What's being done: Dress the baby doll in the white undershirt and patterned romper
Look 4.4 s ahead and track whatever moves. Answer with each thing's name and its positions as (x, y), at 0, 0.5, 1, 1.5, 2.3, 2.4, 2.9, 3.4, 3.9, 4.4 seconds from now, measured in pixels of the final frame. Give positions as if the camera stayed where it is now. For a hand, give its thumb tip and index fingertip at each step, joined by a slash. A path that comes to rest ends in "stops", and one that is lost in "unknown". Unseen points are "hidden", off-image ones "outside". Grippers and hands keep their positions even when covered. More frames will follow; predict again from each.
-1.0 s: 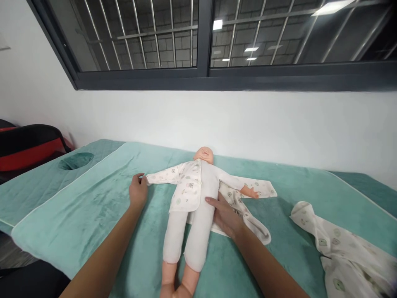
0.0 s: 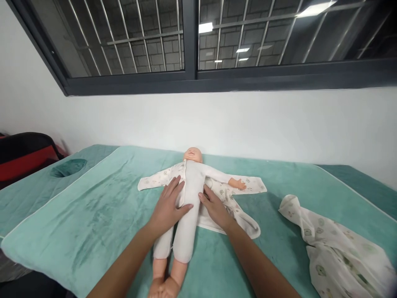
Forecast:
baby doll: (187, 199) (191, 202) (187, 200) (188, 203) (188, 203) (188, 203) (188, 203) (186, 204) (178, 210) (174, 207)
white long-sleeved baby shirt: (181, 179) (181, 177) (183, 182) (209, 201) (212, 194) (212, 190) (194, 186) (195, 186) (186, 187) (177, 188)
left hand: (188, 202)/(185, 185) (185, 198)/(187, 201) (226, 183)/(233, 178) (216, 174)/(222, 173) (222, 177)/(225, 172) (214, 170)/(219, 168) (186, 161)/(187, 162) (189, 182)/(191, 178) (182, 195)/(184, 188) (169, 194)/(171, 190)
right hand: (199, 194)/(197, 181) (200, 195)/(197, 182) (206, 203)/(197, 192) (224, 192)/(224, 190) (228, 187)/(222, 171) (222, 194)/(215, 173) (213, 210)/(201, 198) (220, 189)/(221, 188) (233, 189)/(232, 184) (220, 195)/(221, 183)

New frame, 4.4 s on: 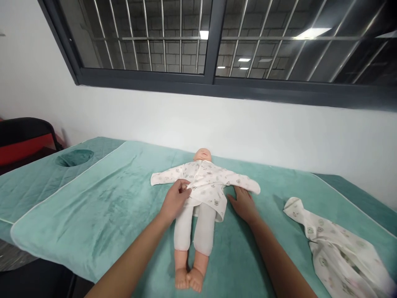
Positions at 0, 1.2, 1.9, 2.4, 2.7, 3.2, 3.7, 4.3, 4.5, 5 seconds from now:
baby doll: (198, 203) (198, 203) (198, 203) (203, 205) (207, 207) (210, 195) stops
patterned romper pants: (338, 250) (338, 250) (338, 250) (363, 270) (354, 273) (229, 219) (193, 212) (181, 254) (171, 235) (189, 239)
left hand: (191, 190)/(191, 186) (186, 205)/(189, 204) (179, 200)/(180, 198) (187, 201)/(182, 194) (192, 202)/(186, 193) (229, 264)/(215, 214) (160, 207)/(165, 194) (174, 221)/(175, 228) (130, 179)/(138, 179) (191, 172)/(190, 181)
right hand: (231, 194)/(232, 184) (220, 219)/(220, 226) (208, 209)/(203, 211) (301, 244)/(306, 234) (325, 242)/(326, 242) (239, 183)/(222, 189) (242, 217)/(249, 226) (191, 234)/(193, 221) (202, 233)/(219, 226) (207, 247)/(206, 226)

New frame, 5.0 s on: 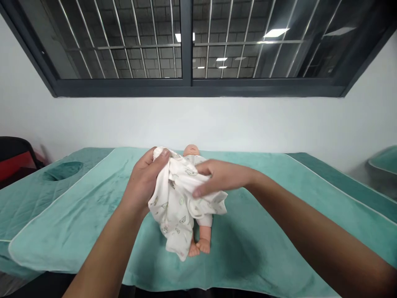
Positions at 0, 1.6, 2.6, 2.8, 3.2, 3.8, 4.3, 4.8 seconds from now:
patterned romper pants: (180, 199) (195, 212) (200, 252) (204, 254) (204, 243) (209, 235) (204, 226) (201, 213)
left hand: (175, 152)/(176, 161) (190, 206)/(197, 194) (203, 230)/(208, 227) (207, 232)/(212, 228) (207, 221)/(209, 213) (210, 236)/(217, 212) (199, 198)/(202, 193) (195, 192)/(197, 188)
right hand: (191, 198)/(192, 191) (205, 172)/(190, 177) (210, 239)/(203, 227) (214, 240)/(207, 228) (216, 223)/(213, 220) (219, 210)/(215, 204) (219, 205)/(214, 199) (219, 199)/(216, 193)

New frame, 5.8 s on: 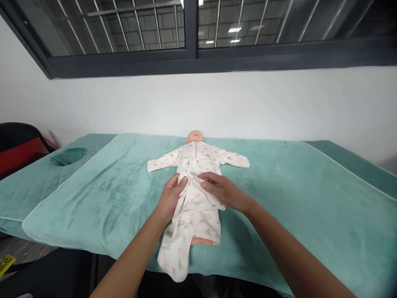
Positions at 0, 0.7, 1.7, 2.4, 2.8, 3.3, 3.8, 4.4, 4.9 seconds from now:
white long-sleeved baby shirt: (198, 157) (198, 157) (198, 157) (198, 157) (198, 157) (198, 157) (198, 157) (195, 159) (200, 166)
patterned romper pants: (191, 215) (186, 213) (192, 208) (189, 235) (191, 243) (193, 236) (189, 221) stops
left hand: (188, 177)/(187, 182) (186, 182)/(186, 175) (187, 188)/(191, 179) (175, 234)/(178, 223) (179, 252)/(179, 245) (173, 230)/(173, 219) (171, 178)/(168, 187) (188, 183)/(190, 174) (155, 177)/(153, 176)
right hand: (202, 188)/(198, 185) (190, 191)/(184, 186) (195, 182)/(187, 182) (182, 216)/(192, 211) (187, 224)/(191, 218) (184, 224)/(187, 215) (185, 213)/(182, 201) (199, 183)/(199, 183) (256, 179)/(261, 180)

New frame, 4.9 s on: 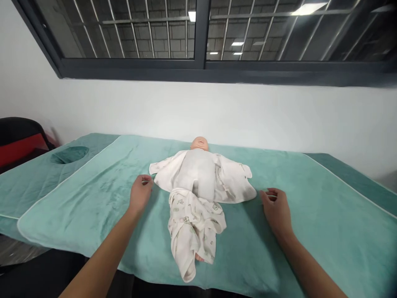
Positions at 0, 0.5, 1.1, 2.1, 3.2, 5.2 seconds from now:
white long-sleeved baby shirt: (205, 172) (217, 155) stops
patterned romper pants: (194, 225) (194, 228) (191, 221) (196, 213) (197, 205) (198, 192)
left hand: (158, 180)/(156, 179) (179, 209)/(178, 202) (175, 190)/(171, 191) (179, 192)/(179, 193) (187, 171)/(184, 173) (187, 169)/(185, 166)
right hand: (258, 188)/(263, 189) (202, 218)/(207, 214) (212, 195)/(214, 199) (214, 181)/(215, 183) (215, 174)/(213, 173) (212, 168)/(216, 171)

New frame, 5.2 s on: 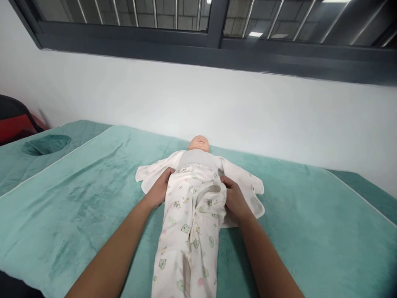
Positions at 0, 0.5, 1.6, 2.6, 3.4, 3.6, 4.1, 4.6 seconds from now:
patterned romper pants: (192, 225) (192, 231) (184, 229) (189, 222) (188, 220) (188, 221) (183, 219) (184, 221)
left hand: (181, 183)/(179, 178) (179, 182)/(177, 179) (183, 172)/(177, 179) (182, 163)/(179, 161) (171, 178)/(173, 173) (176, 181)/(183, 178) (178, 171)/(176, 172) (177, 172)/(176, 173)
right hand: (214, 186)/(220, 190) (216, 182)/(219, 180) (200, 180)/(201, 174) (197, 163)/(204, 163) (216, 191)/(216, 187) (215, 186)/(216, 186) (214, 181)/(217, 181) (213, 185)/(215, 187)

